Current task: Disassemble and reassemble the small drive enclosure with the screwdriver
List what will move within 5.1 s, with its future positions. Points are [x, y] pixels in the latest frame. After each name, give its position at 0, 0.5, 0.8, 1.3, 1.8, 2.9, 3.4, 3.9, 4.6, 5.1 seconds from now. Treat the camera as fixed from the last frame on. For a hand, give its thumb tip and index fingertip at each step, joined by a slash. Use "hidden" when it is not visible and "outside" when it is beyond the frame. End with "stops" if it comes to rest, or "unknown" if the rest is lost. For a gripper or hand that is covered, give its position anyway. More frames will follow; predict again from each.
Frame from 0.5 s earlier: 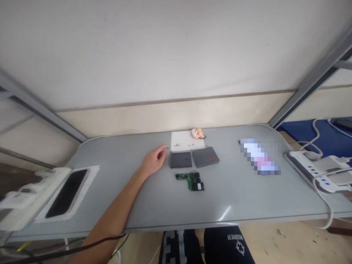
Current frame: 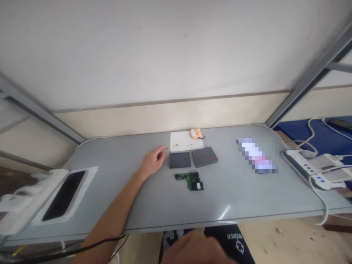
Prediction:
black and yellow screwdriver: hidden [226, 225] [212, 164] [213, 186] [200, 164] [207, 142] [211, 137] [209, 139] [214, 140] [206, 145]
green circuit board: [191, 180] [191, 180] [191, 180] [189, 180] [184, 158] stops
dark gray enclosure cover with red logo: [205, 157] [205, 157] [201, 158] [199, 151] stops
left hand: [164, 154]/[168, 150] [164, 154]/[168, 151] [170, 160]/[172, 153] [170, 160]/[171, 155] [167, 157]/[169, 157] [167, 155]/[170, 154] [186, 164]/[189, 149] [184, 165]/[187, 152] [184, 165]/[187, 153] [179, 157]/[181, 157]

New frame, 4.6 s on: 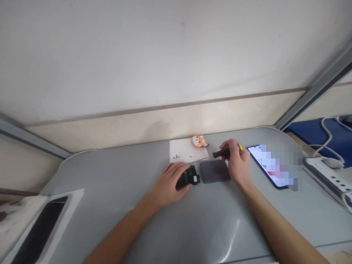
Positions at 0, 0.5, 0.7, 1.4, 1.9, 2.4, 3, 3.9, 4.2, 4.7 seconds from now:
black and yellow screwdriver: [224, 153] [214, 158] [215, 158] [217, 160] [213, 161] [214, 160] [206, 151] [208, 151] [199, 155] [206, 153]
left hand: [189, 183]/[192, 167] [183, 174]/[185, 174] [183, 174]/[185, 174] [188, 181]/[189, 166] [189, 183]/[191, 167] [189, 183]/[192, 169] [190, 182]/[192, 177] [191, 183]/[192, 176] stops
right hand: [229, 139]/[221, 150] [217, 145]/[211, 155] [217, 146]/[211, 155] [215, 150]/[212, 160] [209, 153]/[209, 162] [206, 154]/[208, 164] [199, 146]/[193, 152] [205, 141]/[205, 148] [203, 144]/[202, 148] [200, 149]/[206, 152]

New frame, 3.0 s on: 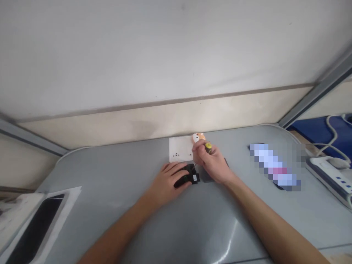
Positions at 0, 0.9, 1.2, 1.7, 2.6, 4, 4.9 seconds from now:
black and yellow screwdriver: [207, 149] [209, 149] [200, 153] [207, 151] [209, 151] [202, 155] [207, 153]
right hand: [199, 144]/[193, 150] [206, 139]/[206, 146] [203, 141]/[203, 145] [200, 147]/[206, 150] [202, 143]/[207, 149] [204, 147]/[203, 155] [203, 145]/[204, 151]

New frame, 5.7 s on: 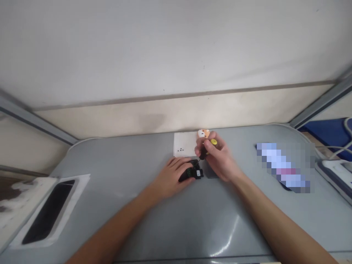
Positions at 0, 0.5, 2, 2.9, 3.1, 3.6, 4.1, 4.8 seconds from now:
black and yellow screwdriver: [207, 150] [213, 148] [214, 147] [211, 145] [206, 150] [209, 150] [213, 147] [208, 146]
right hand: [205, 142]/[209, 145] [207, 141]/[212, 144] [216, 133]/[211, 143] [219, 131]/[208, 142] [211, 136]/[208, 144] [210, 138]/[212, 146] [207, 140]/[211, 146] [216, 132]/[204, 140]

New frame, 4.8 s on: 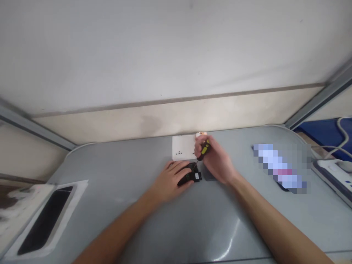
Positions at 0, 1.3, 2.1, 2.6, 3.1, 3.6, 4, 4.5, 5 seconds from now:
black and yellow screwdriver: [205, 150] [208, 145] [200, 151] [198, 153] [194, 154] [183, 147] [190, 148] [186, 149] [185, 149]
left hand: [192, 180]/[193, 173] [179, 165]/[181, 159] [170, 163]/[177, 160] [171, 166]/[177, 168] [173, 167]/[179, 169] stops
right hand: [212, 135]/[201, 143] [217, 134]/[210, 140] [206, 143]/[201, 146] [201, 146]/[198, 149] [195, 150]/[195, 152] [175, 140]/[171, 140] [184, 138]/[186, 145] [189, 136]/[184, 144] [190, 133]/[183, 141]

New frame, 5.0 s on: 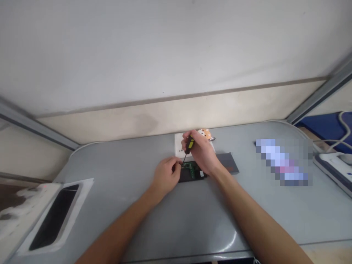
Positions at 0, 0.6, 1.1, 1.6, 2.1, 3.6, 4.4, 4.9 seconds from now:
black and yellow screwdriver: [189, 145] [193, 146] [195, 144] [193, 144] [192, 145] [225, 167] [211, 177] [210, 157]
dark gray enclosure cover with red logo: [225, 164] [225, 164] [225, 164] [225, 164] [225, 164] [219, 168] [202, 176] [204, 174]
left hand: [177, 163]/[183, 165] [177, 163]/[183, 164] [177, 163]/[183, 164] [176, 163]/[182, 165] [177, 163]/[183, 165] [181, 185]/[186, 163] [194, 187]/[193, 158] [196, 187]/[193, 162]
right hand: [194, 129]/[186, 137] [183, 141]/[193, 144] [187, 137]/[190, 142] [198, 128]/[187, 137] [196, 130]/[185, 139] [223, 176]/[211, 160] [208, 183]/[196, 174] [201, 153]/[200, 156]

